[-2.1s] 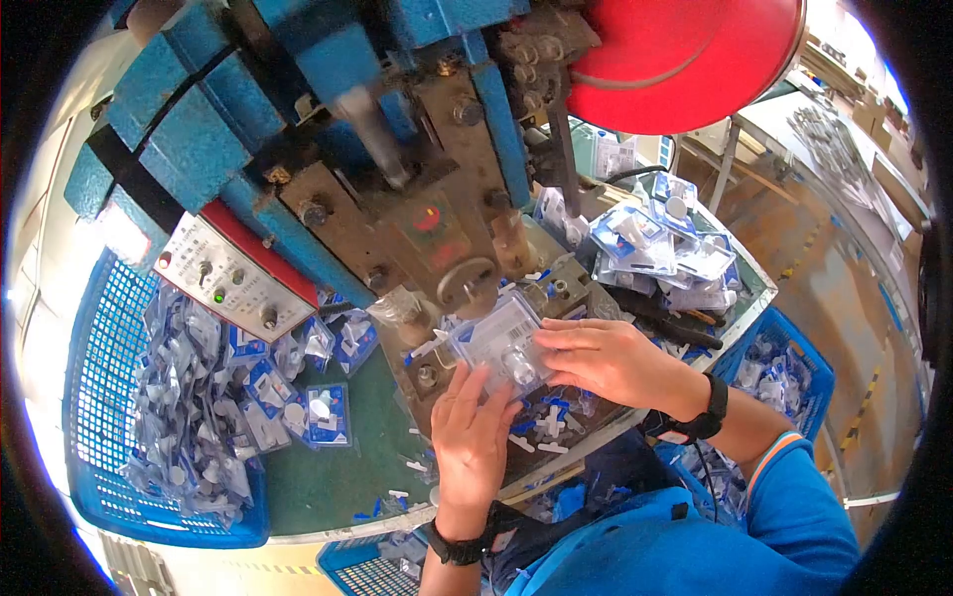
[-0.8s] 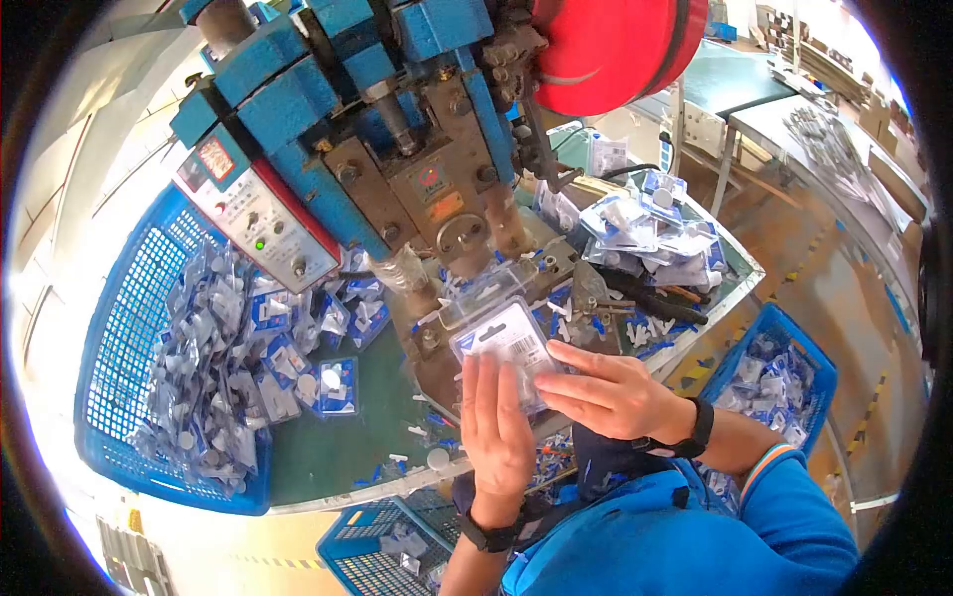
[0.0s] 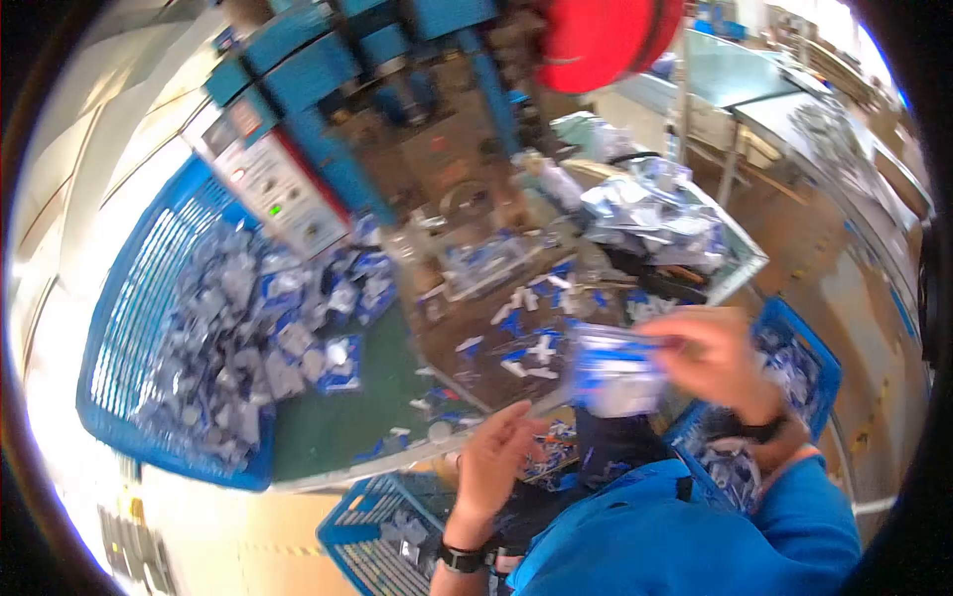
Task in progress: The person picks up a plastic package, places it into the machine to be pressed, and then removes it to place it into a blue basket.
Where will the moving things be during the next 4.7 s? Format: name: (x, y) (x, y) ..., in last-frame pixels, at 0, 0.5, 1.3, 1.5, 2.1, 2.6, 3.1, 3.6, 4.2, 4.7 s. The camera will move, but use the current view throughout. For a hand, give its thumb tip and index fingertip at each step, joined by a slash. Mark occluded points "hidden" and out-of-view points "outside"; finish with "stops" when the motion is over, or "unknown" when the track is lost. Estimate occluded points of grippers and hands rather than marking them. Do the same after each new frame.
clear blister package with blue card: (340, 362) (341, 357) (503, 372) (531, 320) (502, 276) (502, 276) (502, 275) (502, 275) (497, 260) (508, 263)
left hand: (507, 420)/(517, 404) (371, 378)/(339, 366) (448, 380)/(447, 364) (489, 351)/(501, 320) (503, 338)/(498, 309) (507, 335)/(499, 305) (502, 331)/(496, 302) (502, 330)/(496, 302) (497, 324)/(490, 295) (508, 317)/(504, 290)
right hand: (660, 358)/(646, 332) (665, 370)/(661, 338) (578, 364)/(564, 314) (589, 337)/(575, 320) (550, 306)/(543, 294) (545, 300)/(542, 289) (543, 301)/(541, 287) (542, 302)/(540, 286) (545, 290)/(536, 278) (551, 294)/(542, 283)

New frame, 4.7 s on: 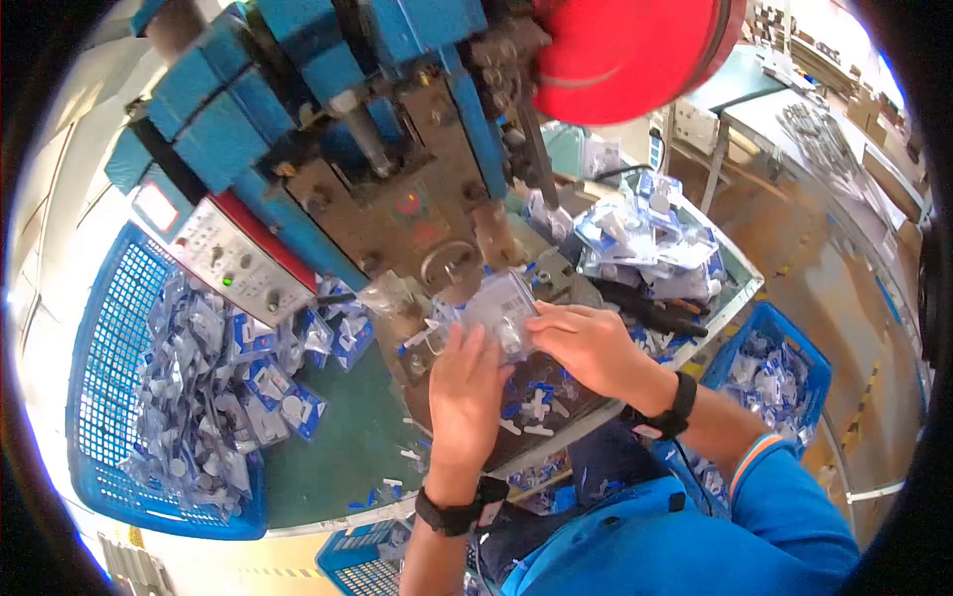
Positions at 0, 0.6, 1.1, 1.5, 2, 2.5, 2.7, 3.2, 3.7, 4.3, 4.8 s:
clear blister package with blue card: (497, 317) (498, 415) (533, 463) (535, 475) (526, 481) (515, 495) (524, 489) hidden hidden hidden hidden
clear blister package with blue card: (298, 407) (298, 407) (298, 407) (298, 407) (298, 407) (298, 407) (298, 407) (298, 407) (274, 407) (505, 368) (493, 332)
left hand: (499, 372)/(493, 345) (490, 452)/(480, 430) (469, 497)/(482, 453) (504, 478)/(517, 467) (490, 484)/(503, 471) (471, 491)/(485, 476) (478, 489)/(496, 470) (334, 439)/(288, 425) (283, 430)/(282, 435) (456, 392)/(442, 360) (502, 392)/(490, 366)
right hand: (546, 351)/(536, 338) (571, 432)/(568, 391) (570, 455)/(551, 434) (542, 482)/(543, 468) (536, 499)/(542, 490) (535, 486)/(529, 474) (556, 473)/(546, 427) (744, 411)/(741, 372) (626, 445)/(613, 423) (563, 386)/(550, 369) (549, 358)/(537, 345)

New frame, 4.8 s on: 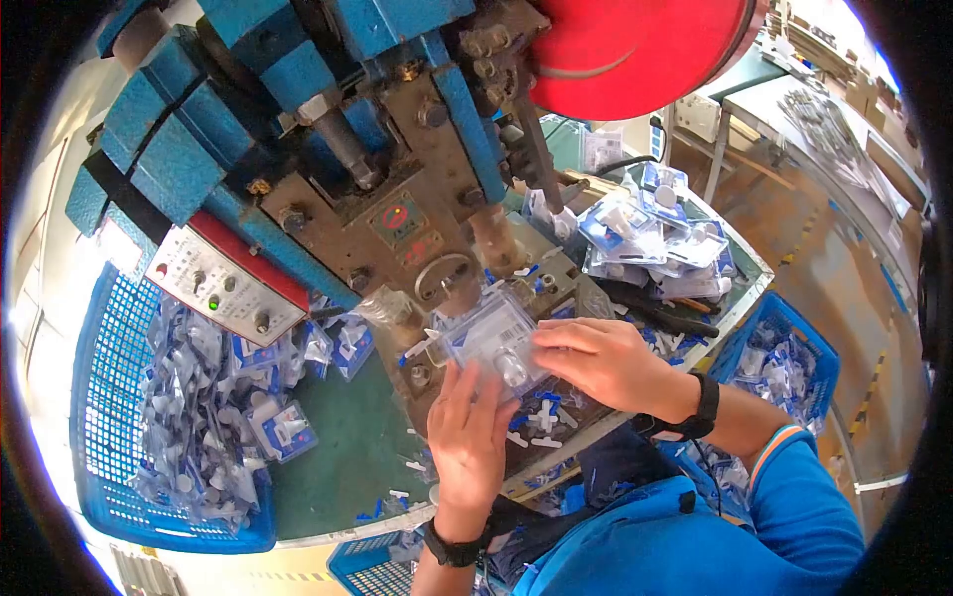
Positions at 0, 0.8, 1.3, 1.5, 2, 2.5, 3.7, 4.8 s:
clear blister package with blue card: (496, 344) (461, 373) (386, 457) (379, 453) (378, 452) (371, 450) (376, 459) (375, 459)
thin metal rod: hidden hidden hidden hidden hidden hidden (730, 339) (555, 362)
left hand: (507, 405)/(494, 379) (434, 429)/(426, 421) (380, 484)/(369, 479) (384, 482)/(377, 477) (384, 478)/(371, 471) (369, 473)/(356, 467) (396, 476)/(367, 469) (398, 478)/(375, 471)
right hand: (556, 369)/(543, 356) (713, 302)/(710, 290) (722, 313)/(721, 305) (717, 327)/(713, 319) (732, 267)/(732, 256) (738, 271)/(736, 267) (750, 359)/(744, 336) (585, 402)/(590, 392)

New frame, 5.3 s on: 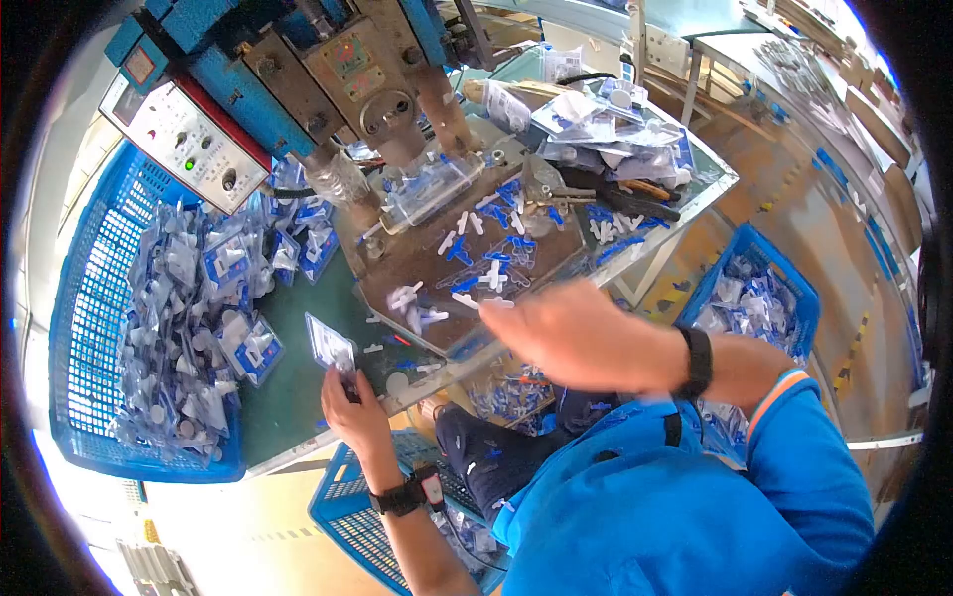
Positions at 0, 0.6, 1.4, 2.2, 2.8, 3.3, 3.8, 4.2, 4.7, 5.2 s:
clear blister package with blue card: (332, 347) (332, 349) (304, 325) (437, 227) (442, 206) stops
thin metal rod: (471, 304) (499, 210) (723, 133) hidden hidden hidden hidden hidden hidden hidden
left hand: (356, 376)/(333, 368) (357, 376)/(335, 368) (315, 367)/(305, 366) (433, 281)/(431, 277) (454, 264)/(446, 250) (454, 257)/(440, 235) stops
right hand: (514, 324)/(507, 300) (529, 243)/(525, 228) (741, 161)/(739, 157) (700, 183)/(700, 157) (512, 233)/(487, 208) (497, 216)/(484, 195) (495, 220)/(483, 204) stops

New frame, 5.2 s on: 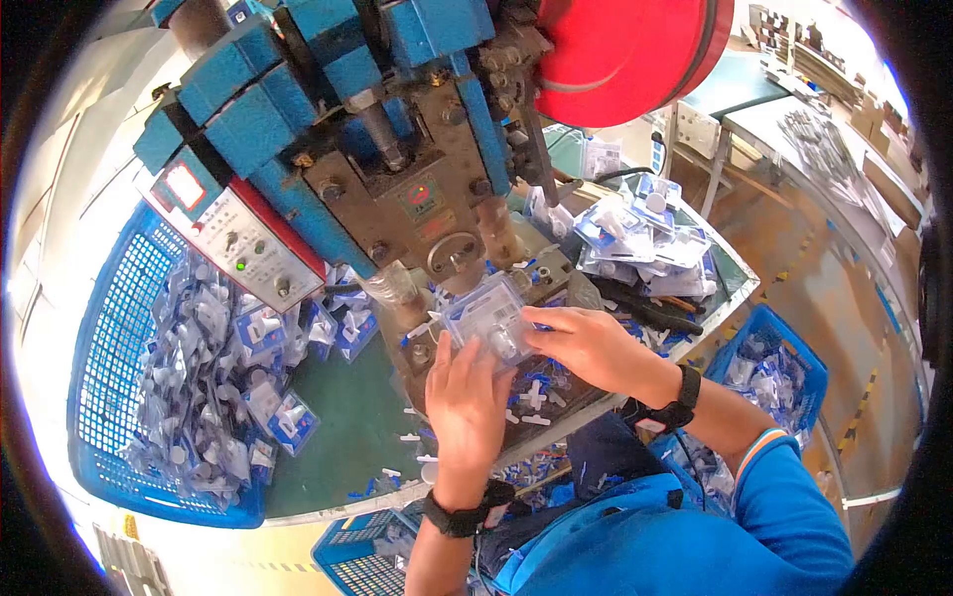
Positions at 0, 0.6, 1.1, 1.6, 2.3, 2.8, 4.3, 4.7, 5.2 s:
clear blister package with blue card: (490, 323) (451, 432) (487, 458) (522, 470) (511, 482) (506, 471) (505, 480) (502, 479) (491, 468)
left hand: (502, 373)/(491, 360) (464, 481)/(455, 475) (524, 496)/(523, 470) (489, 473)/(493, 455) (484, 485)/(488, 468) (479, 488)/(485, 469) (487, 498)/(489, 483) (488, 498)/(480, 476) (476, 496)/(478, 474)
right hand: (540, 352)/(529, 334) (536, 435)/(529, 366) (526, 446)/(503, 393) (538, 456)/(527, 435) (528, 490)/(515, 479) (521, 485)/(518, 470) (522, 484)/(540, 479) (514, 489)/(531, 483) (499, 522)/(518, 508)

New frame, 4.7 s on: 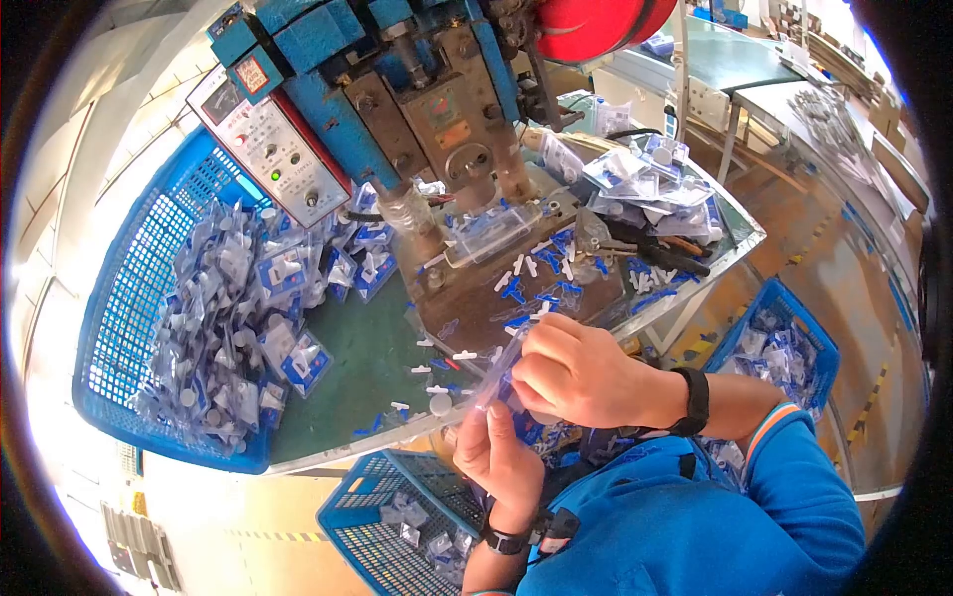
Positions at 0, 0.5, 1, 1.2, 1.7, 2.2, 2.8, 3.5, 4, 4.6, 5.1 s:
clear blister package with blue card: (509, 381) (499, 371) (509, 379) (644, 375) hidden hidden hidden hidden hidden hidden hidden
clear blister package with blue card: (304, 362) (304, 362) (304, 362) (304, 362) (303, 356) (312, 350) (534, 233) (561, 266) (518, 233) (509, 226) (502, 228)
left hand: (494, 406)/(487, 382) (482, 402)/(485, 379) (459, 390)/(477, 365) (573, 377)/(591, 367) (326, 367)/(284, 360) (357, 364)/(284, 344) (529, 323)/(517, 287) (472, 349)/(460, 327) (511, 309)/(513, 287) (500, 299)/(501, 279) (498, 301)/(500, 277)
right hand: (520, 390)/(538, 379) (505, 432)/(524, 414) (589, 395)/(579, 341) (665, 375)/(654, 333) (718, 360)/(710, 322) (614, 396)/(588, 353) (562, 306)/(545, 288) (590, 341)/(574, 326) (562, 271)/(543, 249) (558, 262)/(538, 246) (555, 263)/(539, 245)

